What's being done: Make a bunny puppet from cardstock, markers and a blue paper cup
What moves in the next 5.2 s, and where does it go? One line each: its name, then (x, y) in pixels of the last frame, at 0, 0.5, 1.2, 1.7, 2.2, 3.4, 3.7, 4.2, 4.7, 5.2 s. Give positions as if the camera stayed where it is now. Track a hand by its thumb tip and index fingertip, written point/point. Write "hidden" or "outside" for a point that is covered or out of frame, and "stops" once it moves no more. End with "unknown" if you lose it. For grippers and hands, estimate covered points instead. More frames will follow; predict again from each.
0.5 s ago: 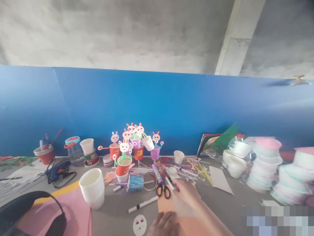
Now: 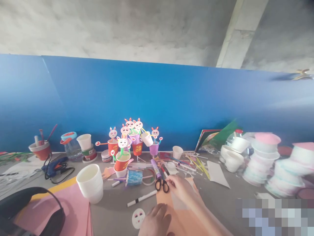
black and clear pen: (165, 172) (168, 172) (188, 226) (189, 208) (220, 206) (197, 225) outside outside stops
black pen cap: hidden hidden (171, 218) (172, 213) outside outside outside outside stops
orange cardstock sheet: (181, 218) (181, 218) (181, 218) (181, 218) (181, 218) (185, 224) (190, 219) stops
left hand: (172, 235)/(170, 220) (170, 224)/(171, 220) (168, 216)/(170, 214) (171, 219)/(168, 228) (148, 223)/outside outside outside outside outside outside
right hand: (173, 183)/(169, 185) (175, 178)/(172, 180) (179, 214)/(179, 217) (173, 202)/(179, 217) (212, 198)/(213, 213) (189, 215)/(180, 209) outside outside outside outside

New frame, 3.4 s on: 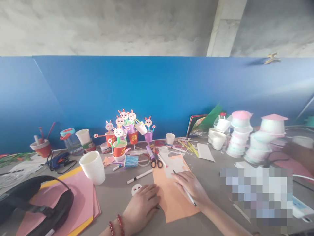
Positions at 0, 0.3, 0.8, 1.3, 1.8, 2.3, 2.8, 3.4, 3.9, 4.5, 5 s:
black and clear pen: (184, 188) (190, 202) (190, 207) (190, 209) (190, 209) (190, 209) (189, 209) (190, 211) (192, 211) (190, 207) (189, 208)
left hand: (156, 210)/(162, 203) (157, 211)/(166, 205) (157, 216)/(166, 207) stops
right hand: (178, 181)/(171, 179) (175, 196)/(179, 200) (177, 204)/(183, 209) (176, 205)/(183, 211) (176, 204)/(184, 211) (177, 203)/(183, 211) (177, 205)/(183, 212) (178, 209)/(183, 215) (180, 209)/(185, 217) (177, 202)/(184, 209) (177, 203)/(183, 209)

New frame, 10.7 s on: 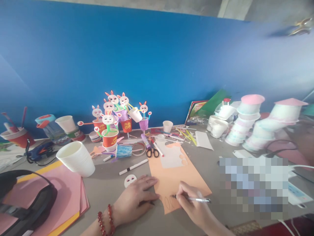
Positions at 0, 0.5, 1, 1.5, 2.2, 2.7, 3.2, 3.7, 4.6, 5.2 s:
black and clear pen: (192, 199) (193, 199) (193, 200) (195, 201) (195, 202) (196, 201) (184, 190) (167, 197) (139, 200) (133, 196)
black pen cap: (152, 203) (151, 203) (151, 202) (152, 203) (152, 203) (153, 203) (148, 196) (141, 195) (128, 195) (125, 192)
left hand: (149, 204)/(161, 199) (149, 204)/(162, 198) (149, 204)/(161, 199) (149, 205)/(161, 199) (149, 204)/(161, 199) (150, 204)/(162, 200) (152, 197)/(159, 192) (156, 198)/(159, 199) (131, 172)/(135, 186) (130, 169)/(132, 182)
right hand: (178, 195)/(184, 202) (179, 195)/(185, 202) (181, 197)/(187, 203) (182, 199)/(188, 205) (182, 201)/(188, 207) (181, 201)/(188, 206) (170, 187)/(170, 190) (154, 197)/(156, 198) (143, 201)/(155, 214) (138, 194)/(148, 206)

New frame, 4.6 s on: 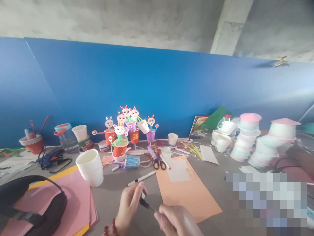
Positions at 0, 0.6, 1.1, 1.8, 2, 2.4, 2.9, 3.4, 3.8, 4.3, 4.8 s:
black and clear pen: (153, 210) (147, 206) (152, 201) (156, 212) (180, 193) (202, 174) (202, 173) (202, 173) (202, 173) (202, 173) hidden
black pen cap: (144, 203) (139, 201) (143, 194) (146, 207) (170, 186) (197, 167) (198, 167) (198, 167) (198, 167) (198, 167) hidden
black-handled scissors: (158, 161) (158, 161) (158, 161) (158, 161) (158, 161) (158, 161) (158, 161) (158, 161) (158, 161) (157, 161) (170, 165)
left hand: (142, 183)/(145, 198) (141, 179)/(141, 194) (139, 176)/(144, 189) (144, 184)/(155, 200) (143, 182)/(151, 189) (161, 211)/(168, 216) (160, 215)/(171, 218) (160, 212)/(169, 215) (162, 209)/(169, 213) (162, 212)/(170, 213) (159, 206)/(168, 207)
right hand: (155, 214)/(166, 229) (150, 205)/(160, 219) (155, 200)/(161, 221) (155, 212)/(167, 233) (191, 191)/(194, 209) (207, 177)/(208, 180) (208, 179)/(207, 181) (207, 175)/(207, 178) (185, 188)/(181, 189) (157, 164)/(159, 161) (170, 163)/(174, 167)

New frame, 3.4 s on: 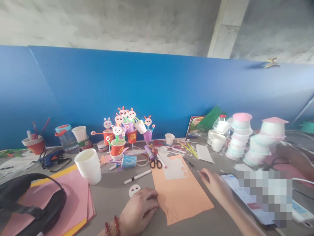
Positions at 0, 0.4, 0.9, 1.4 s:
black-handled scissors: (155, 161) (155, 161) (153, 160) (165, 163)
left hand: (154, 207)/(163, 210) (155, 204)/(163, 208) (156, 207)/(164, 209) (153, 202)/(162, 203)
right hand: (202, 173)/(202, 176) (179, 184)/(175, 186) (153, 163)/(155, 160) (166, 162)/(170, 166)

